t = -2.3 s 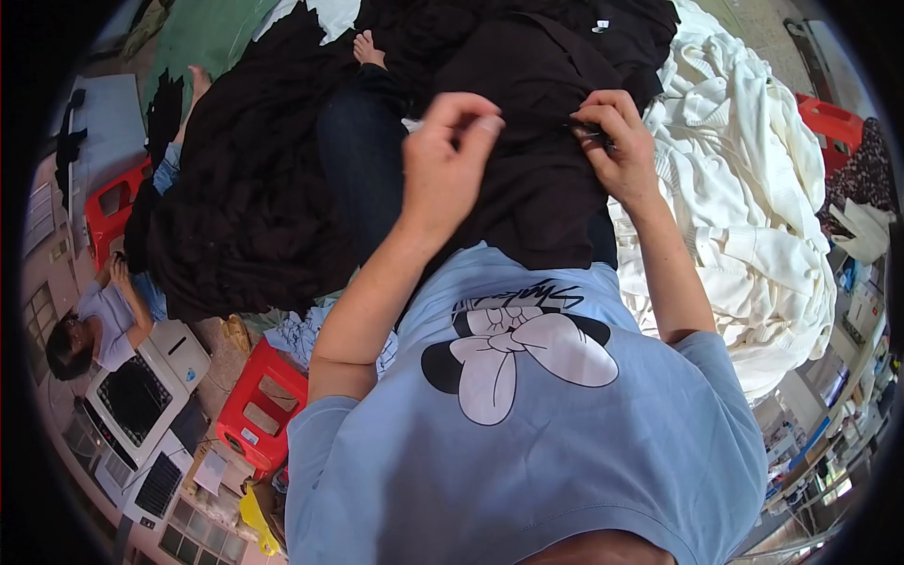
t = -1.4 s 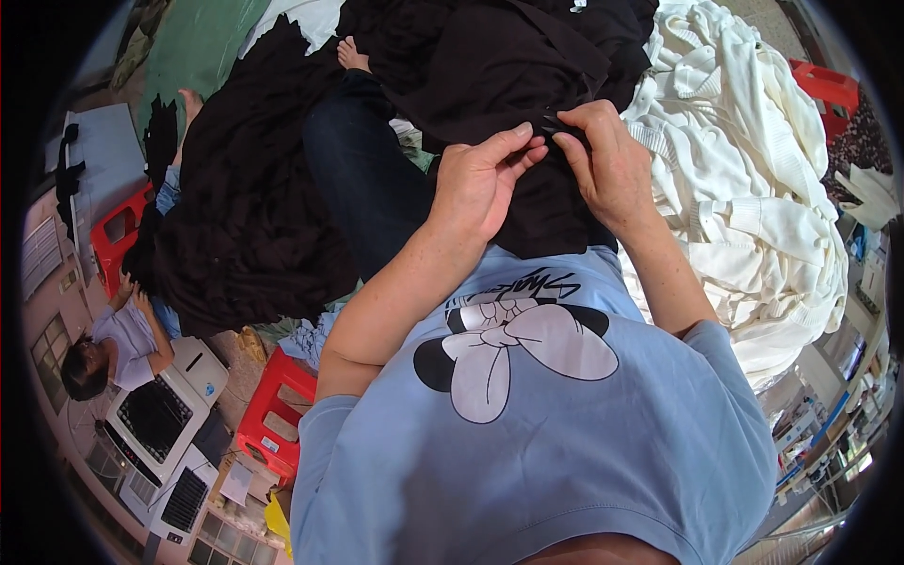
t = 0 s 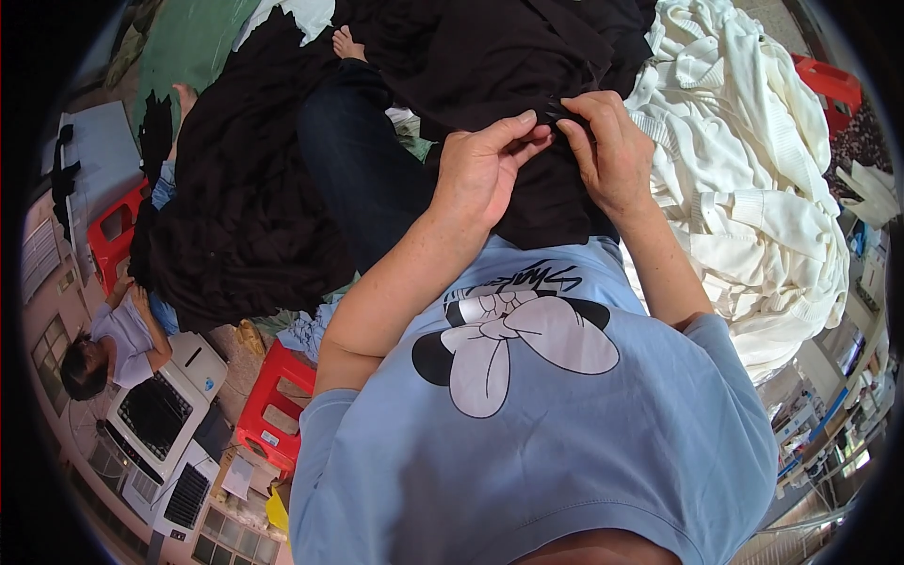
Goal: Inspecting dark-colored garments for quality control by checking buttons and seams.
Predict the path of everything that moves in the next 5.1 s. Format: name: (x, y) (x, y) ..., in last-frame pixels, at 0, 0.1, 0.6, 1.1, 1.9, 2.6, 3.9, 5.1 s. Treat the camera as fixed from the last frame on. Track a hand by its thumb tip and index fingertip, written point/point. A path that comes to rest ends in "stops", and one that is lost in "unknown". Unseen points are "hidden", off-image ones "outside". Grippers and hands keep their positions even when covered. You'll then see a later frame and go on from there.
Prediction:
small black thread snips: (564, 114) (563, 115) (556, 114) (601, 120) (550, 122) (551, 122) (553, 124) (578, 125)
left hand: (520, 115)/(532, 119) (520, 115)/(532, 119) (520, 116)/(532, 117) (488, 100)/(501, 105) (507, 115)/(517, 122) (510, 118)/(523, 122) (516, 121)/(527, 129) (555, 132)/(540, 109)
right hand: (560, 122)/(569, 104) (560, 123)/(568, 104) (558, 121)/(566, 106) (588, 117)/(587, 105) (549, 131)/(555, 116) (551, 130)/(558, 119) (554, 131)/(561, 117) (577, 132)/(585, 121)

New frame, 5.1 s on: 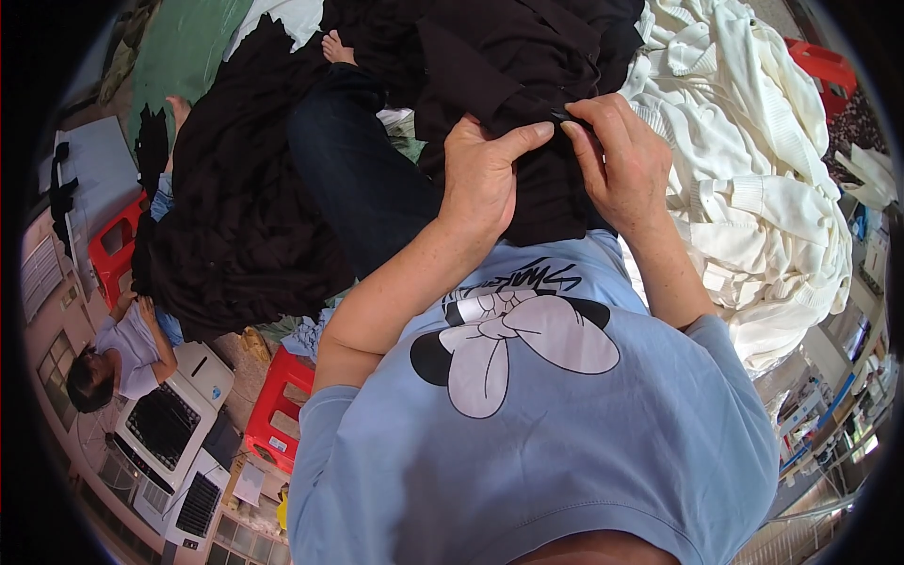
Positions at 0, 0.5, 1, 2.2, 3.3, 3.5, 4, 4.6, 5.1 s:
small black thread snips: (568, 117) (593, 120) (566, 118) (585, 91) (549, 110) (547, 109) stops
left hand: (545, 125)/(529, 103) (543, 123)/(527, 105) (542, 121)/(528, 110) (491, 102)/(485, 103) (509, 111)/(516, 123) (508, 112)/(513, 121) stops
right hand: (567, 125)/(575, 112) (568, 115)/(576, 100) (563, 125)/(572, 113) (574, 97)/(580, 83) (545, 122)/(558, 104) (545, 119)/(553, 102) (544, 117)/(552, 104) (550, 121)/(558, 105) (543, 118)/(552, 107)

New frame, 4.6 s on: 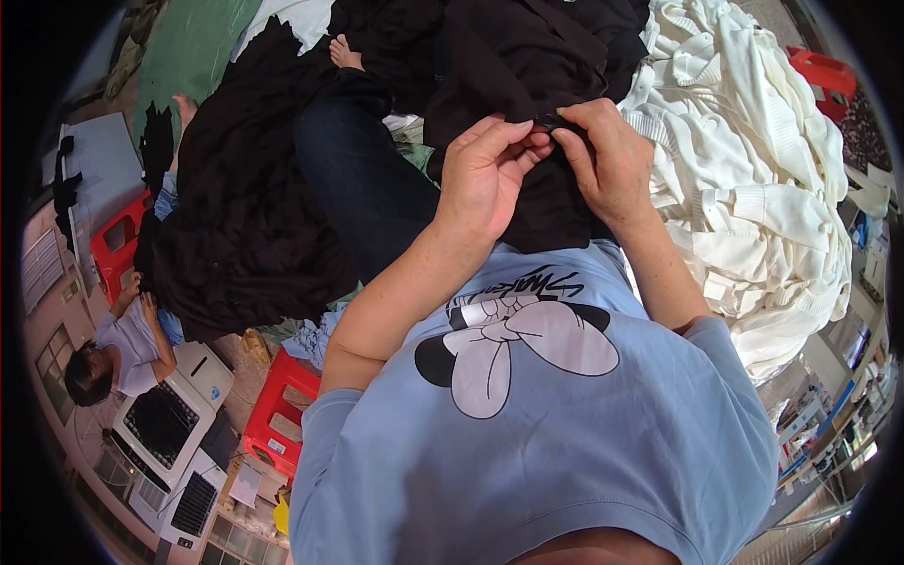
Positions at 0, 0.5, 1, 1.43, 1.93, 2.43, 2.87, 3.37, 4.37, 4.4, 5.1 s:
dark buttoned cardigan: (530, 102) (530, 101) (529, 110) (531, 91) (335, 67) hidden hidden hidden hidden hidden hidden
dark buttoned cardigan: hidden hidden hidden hidden hidden hidden hidden (404, 2) (516, 57) (517, 58) (459, 123)
small black thread snips: (557, 123) (551, 124) (609, 60) (621, 65) (587, 110) (504, 108) (524, 95) (515, 94) hidden hidden (519, 126)
left hand: (517, 123)/(521, 126) (515, 125)/(516, 129) (461, 136)/(476, 100) (519, 104)/(527, 82) (123, 119)/(132, 105) unknown
right hand: (557, 130)/(566, 114) (550, 127)/(559, 116) (581, 47)/(595, 45) (592, 61)/(603, 48) (562, 103)/(551, 88) (504, 106)/(473, 86) (518, 94)/(495, 72) (510, 90)/(490, 73) (656, 13)/outside (663, 22)/(659, 3) (522, 142)/(506, 109)

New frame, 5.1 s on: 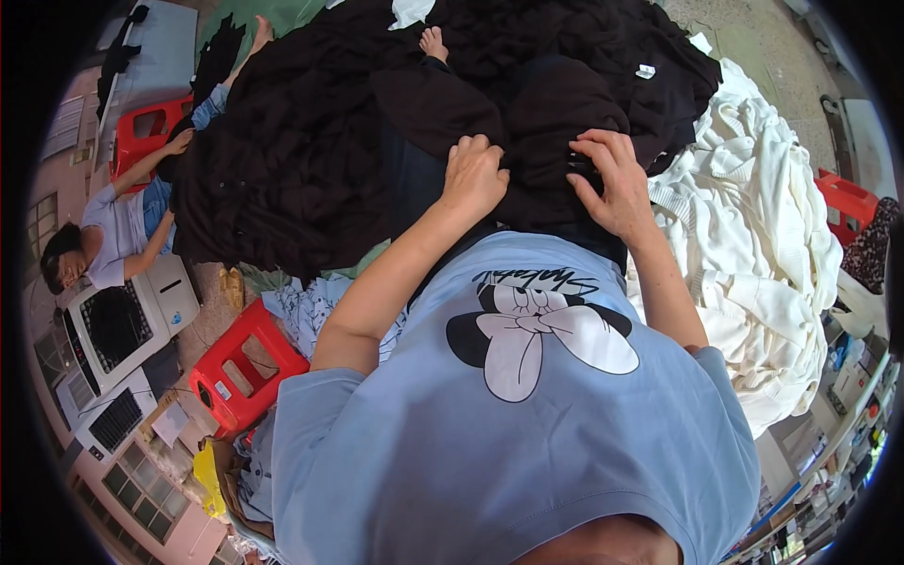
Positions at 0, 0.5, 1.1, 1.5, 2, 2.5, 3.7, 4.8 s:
dark buttoned cardigan: (530, 141) (531, 150) (563, 123) (528, 143) (569, 165) (547, 154) (566, 137) (569, 136)
small black thread snips: (582, 161) (606, 149) (639, 162) (657, 170) (676, 179) (655, 161) (627, 168) (619, 176)
left hand: (499, 170)/(496, 154) (396, 128)/(434, 107) (580, 259)/(579, 234) (271, 95)/(292, 19) (506, 97)/(510, 104) (480, 83)/(481, 81) (590, 149)/(598, 162) (591, 149)/(597, 162)
right hand: (579, 175)/(578, 144) (588, 173)/(561, 157) (597, 142)/(572, 135) (653, 164)/(654, 149) (658, 180)/(659, 182) (630, 160)/(634, 150) (621, 174)/(628, 160) (621, 174)/(621, 152)

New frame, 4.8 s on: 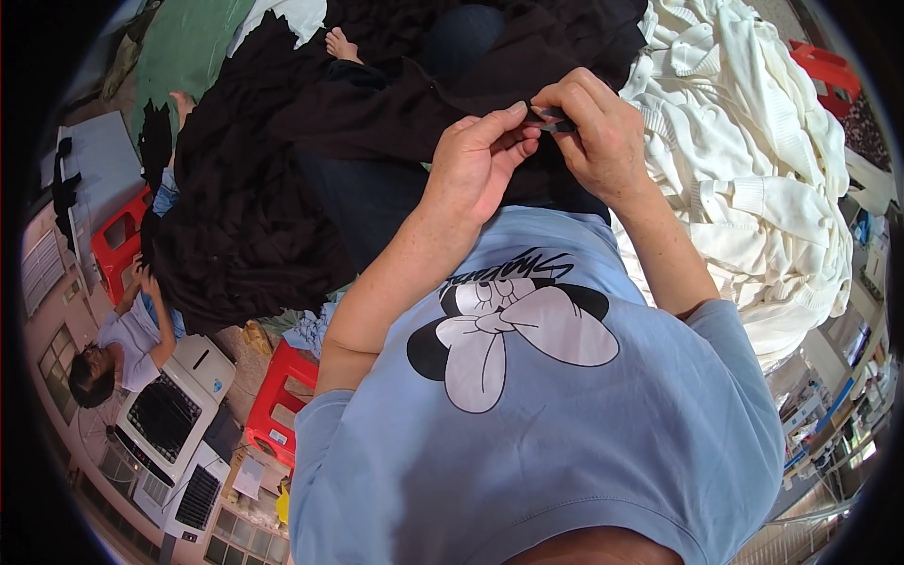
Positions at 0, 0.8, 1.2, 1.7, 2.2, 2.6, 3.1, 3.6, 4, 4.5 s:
small black thread snips: (555, 121) (562, 108) (549, 110) (554, 114) (601, 126) (600, 125) (603, 118) (578, 111) (569, 113) (570, 118)
left hand: (511, 104)/(524, 115) (508, 104)/(517, 110) (505, 105)/(517, 112) (508, 108)/(519, 114) (529, 113)/(545, 120) (537, 113)/(553, 122) (533, 114)/(540, 124) stops
right hand: (559, 117)/(546, 94) (560, 115)/(562, 96) (547, 116)/(556, 104) (552, 120)/(559, 102) (575, 116)/(580, 101) (568, 113)/(574, 104) (575, 107)/(581, 92) (570, 118)/(576, 101) (569, 119)/(575, 108) (569, 123)/(575, 110)

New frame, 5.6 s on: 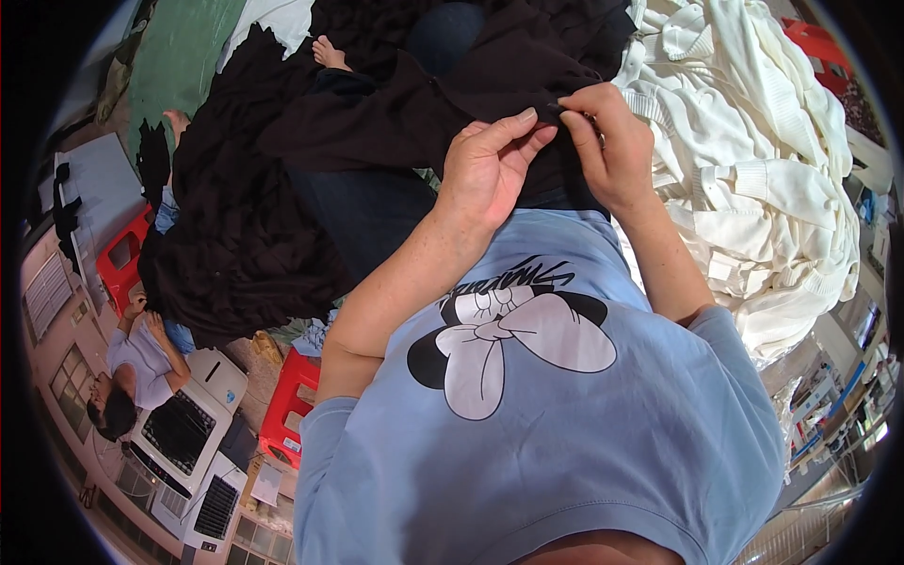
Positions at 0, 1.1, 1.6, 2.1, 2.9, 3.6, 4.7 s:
dark buttoned cardigan: (477, 102) (476, 105) (478, 104) (472, 101) (451, 111) stops
small black thread snips: (576, 114) (563, 110) (556, 108) (577, 121) (546, 108) stops
left hand: (521, 114)/(531, 119) (524, 111)/(538, 119) (524, 111)/(535, 119) (518, 106)/(536, 113) (500, 113)/(513, 127) (504, 116)/(518, 123) (512, 114)/(526, 121)
right hand: (560, 116)/(564, 101) (561, 117)/(571, 100) (554, 115)/(564, 102) (557, 115)/(562, 100) (543, 117)/(549, 99) stops

